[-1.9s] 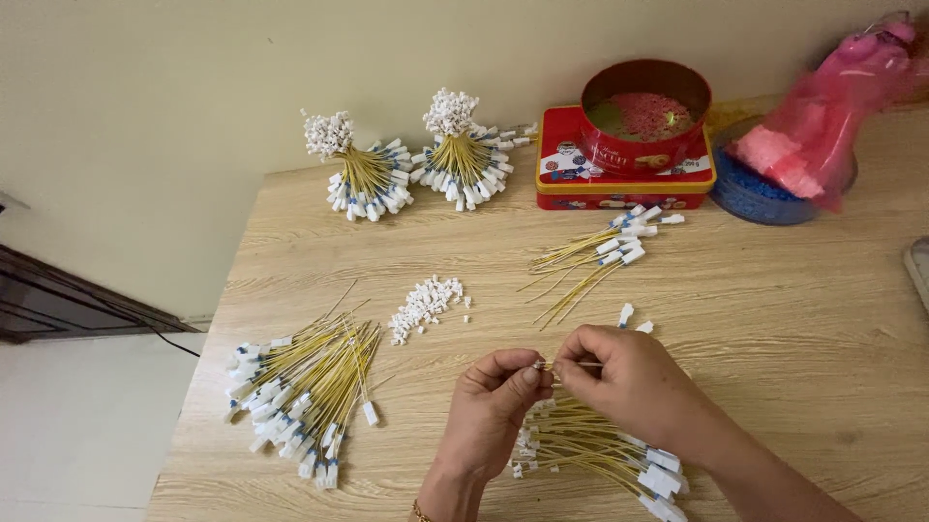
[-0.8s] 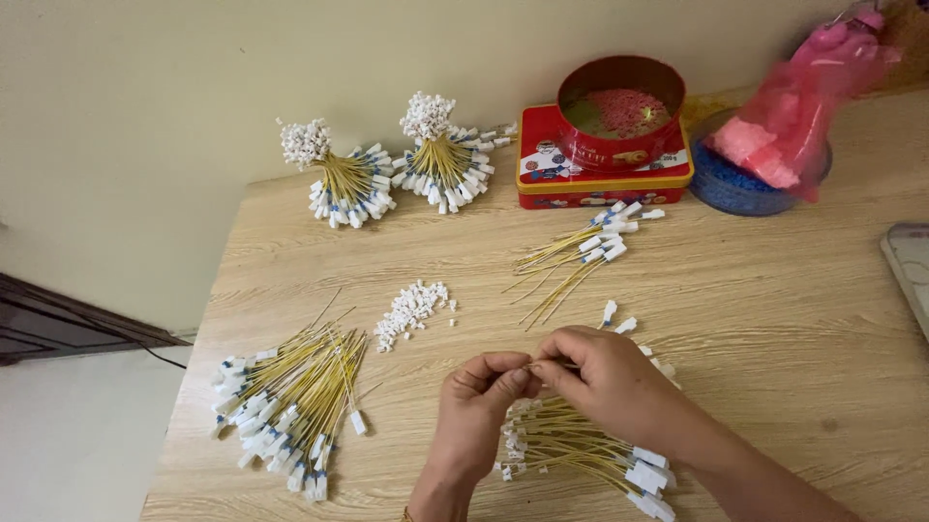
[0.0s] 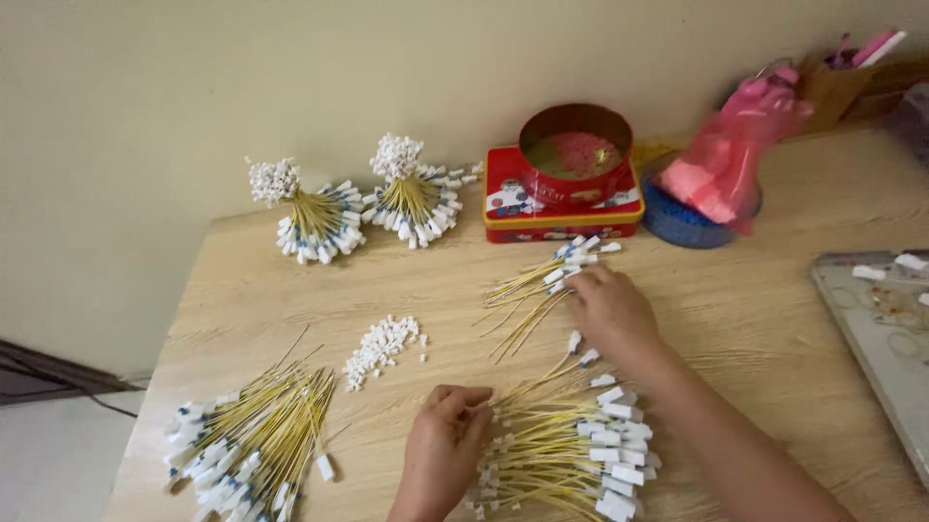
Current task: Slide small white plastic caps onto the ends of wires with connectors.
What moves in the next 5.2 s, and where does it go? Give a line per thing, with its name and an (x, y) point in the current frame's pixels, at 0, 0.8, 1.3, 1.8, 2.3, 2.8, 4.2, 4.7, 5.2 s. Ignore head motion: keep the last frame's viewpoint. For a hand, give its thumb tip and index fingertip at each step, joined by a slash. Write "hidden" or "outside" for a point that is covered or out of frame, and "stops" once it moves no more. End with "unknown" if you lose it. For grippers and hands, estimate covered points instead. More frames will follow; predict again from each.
yellow wire with white connector: (543, 318) (547, 384) (526, 390) (526, 397) (536, 377) (531, 383) (530, 391) (531, 393) hidden
left hand: (485, 411)/(485, 396) (510, 402)/(510, 396) (489, 406)/(497, 402) (486, 403)/(494, 405) (425, 361)/(416, 358) (478, 390)/(476, 385) (476, 399)/(483, 388) (484, 405)/(488, 393) (487, 403)/(491, 393)
right hand: (559, 310)/(560, 302) (589, 375)/(579, 367) (504, 398)/(512, 390) (505, 402)/(512, 401) (508, 384)/(516, 387) (510, 387)/(517, 392) (508, 392)/(515, 397) (501, 398)/(510, 392) (528, 352)/(535, 350)

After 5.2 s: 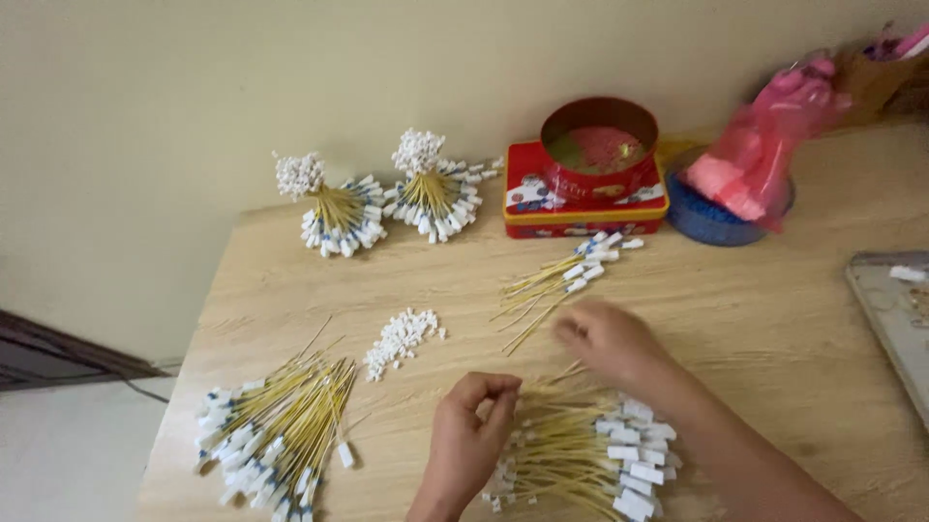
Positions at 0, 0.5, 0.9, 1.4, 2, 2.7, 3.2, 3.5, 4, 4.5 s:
yellow wire with white connector: (543, 316) (548, 321) (563, 371) (557, 384) (559, 380) (565, 367) (565, 370) (555, 381) (556, 388) (560, 389)
left hand: (511, 394)/(515, 385) (514, 365)/(502, 338) (534, 384)/(542, 385) (518, 384)/(521, 387) (513, 384)/(518, 381) (469, 353)/(458, 346) (461, 348)/(456, 347) (499, 380)/(499, 371) (503, 383)/(512, 381) (501, 386)/(514, 383)
right hand: (553, 345)/(560, 343) (584, 308)/(575, 290) (595, 376)/(582, 358) (540, 385)/(542, 366) (541, 383)/(543, 382) (548, 369)/(554, 374) (546, 372)/(550, 379) (538, 381)/(544, 385) (540, 387)/(548, 390) (529, 390)/(540, 384)

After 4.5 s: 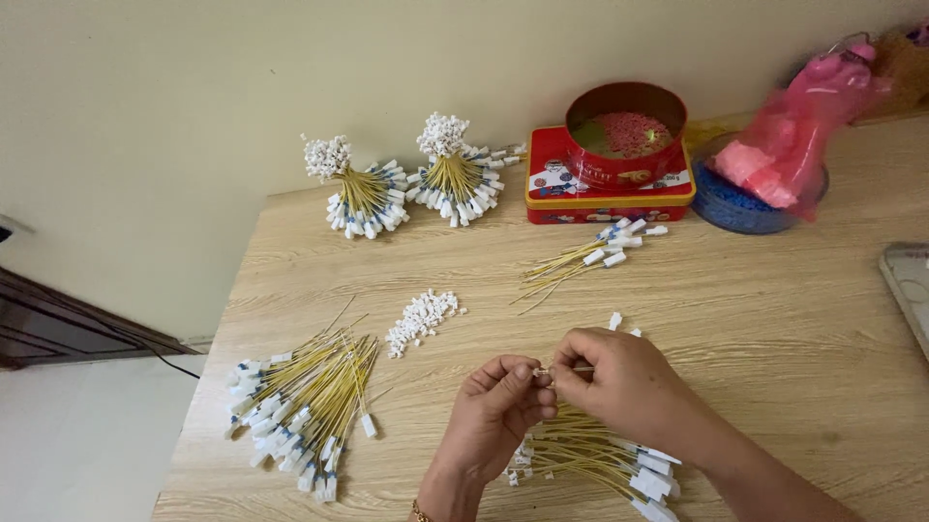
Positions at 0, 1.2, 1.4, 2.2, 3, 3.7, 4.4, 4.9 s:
yellow wire with white connector: (576, 270) (576, 270) (576, 270) (576, 270) (592, 352) (580, 368) stops
left hand: (520, 368)/(533, 366) (525, 373)/(535, 366) (528, 371)/(536, 364) (535, 372)/(543, 369) (582, 358)/(571, 326) (564, 385)/(564, 379) (543, 374)/(544, 374) (531, 371)/(539, 365)
right hand: (548, 371)/(559, 367) (554, 372)/(563, 361) (553, 371)/(559, 369) (558, 370)/(564, 366) (606, 354)/(605, 336) (624, 360)/(617, 361) (556, 373)/(555, 363) (559, 365)/(557, 363)

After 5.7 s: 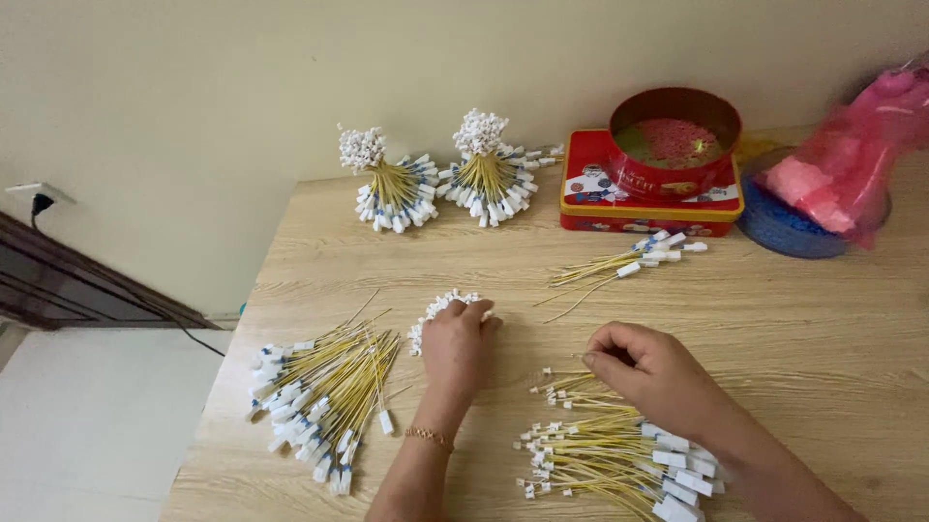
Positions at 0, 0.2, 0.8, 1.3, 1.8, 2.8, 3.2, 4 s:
yellow wire with white connector: (618, 357) (617, 359) (615, 369) (606, 377) (606, 382) hidden hidden hidden
yellow wire with white connector: (589, 291) (589, 291) (589, 291) (589, 291) (589, 291) (605, 275) (610, 372) (597, 372)
left hand: (499, 319)/(494, 306) (492, 315)/(485, 313) (542, 369)/(553, 360) (550, 382)/(560, 373) (550, 387)/(559, 376) (543, 383)/(542, 364) (592, 373)/(590, 345) (556, 381)/(562, 383)
right hand: (588, 360)/(590, 367) (585, 362)/(590, 371) (585, 371)/(587, 379) (582, 380)/(584, 386) (580, 383)/(585, 385) (618, 289)/(618, 276) (628, 370)/(620, 351) (569, 380)/(570, 374)

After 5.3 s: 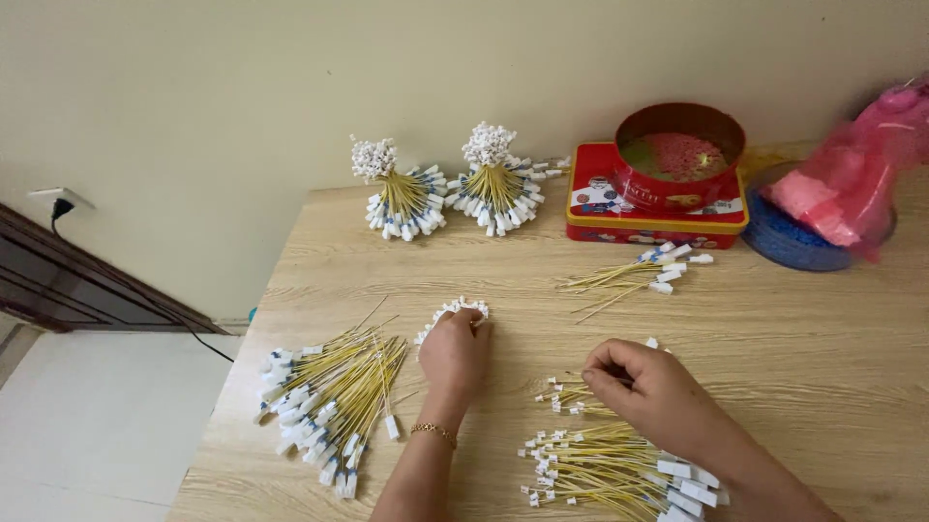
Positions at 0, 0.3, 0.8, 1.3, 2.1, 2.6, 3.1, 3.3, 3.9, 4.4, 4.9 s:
yellow wire with white connector: (618, 377) (619, 372) (610, 383) (611, 384) (611, 382) (607, 384) (612, 386) (612, 390) (615, 394) (611, 395) (608, 387)
left hand: (487, 326)/(478, 319) (486, 328)/(482, 325) (557, 383)/(567, 383) (552, 382)/(564, 380) (558, 386)/(571, 384) (556, 378)/(568, 386) (553, 388)/(565, 377) (555, 392)/(564, 381) stops
right hand: (589, 378)/(593, 386) (593, 375)/(595, 382) (585, 383)/(587, 387) (584, 382)/(583, 386) (583, 385)/(588, 391) (579, 387)/(584, 377) (585, 388)/(587, 386) (587, 394)/(589, 395) (583, 398)/(594, 392) (584, 398)/(587, 389) (582, 380)/(591, 377)

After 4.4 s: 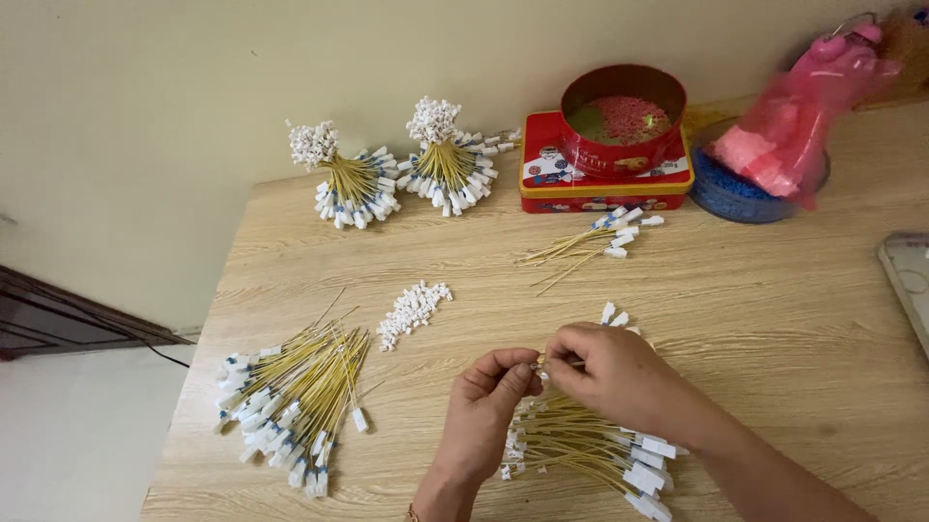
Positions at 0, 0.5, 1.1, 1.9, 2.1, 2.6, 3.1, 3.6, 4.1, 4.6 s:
yellow wire with white connector: hidden hidden (588, 262) (572, 330) (558, 346) (572, 350) (577, 343) (585, 336) (585, 343) (580, 357)
small white plastic cap: hidden hidden hidden hidden hidden hidden hidden hidden (521, 345) (535, 358)
left hand: (526, 370)/(536, 361) (524, 368)/(532, 359) (535, 376)/(532, 356) (510, 351)/(512, 355) (525, 355)/(527, 355) (527, 356)/(531, 349) (525, 346)/(525, 343) (458, 294)/(445, 299) (515, 350)/(517, 345) (525, 363)/(531, 350)
right hand: (551, 369)/(554, 359) (550, 351)/(559, 348) (623, 269)/(626, 250) (622, 328)/(622, 305) (563, 349)/(564, 320) (549, 353)/(548, 352) (556, 349)/(558, 346) (564, 341)/(565, 346) (561, 349)/(564, 356) (552, 361)/(559, 363)

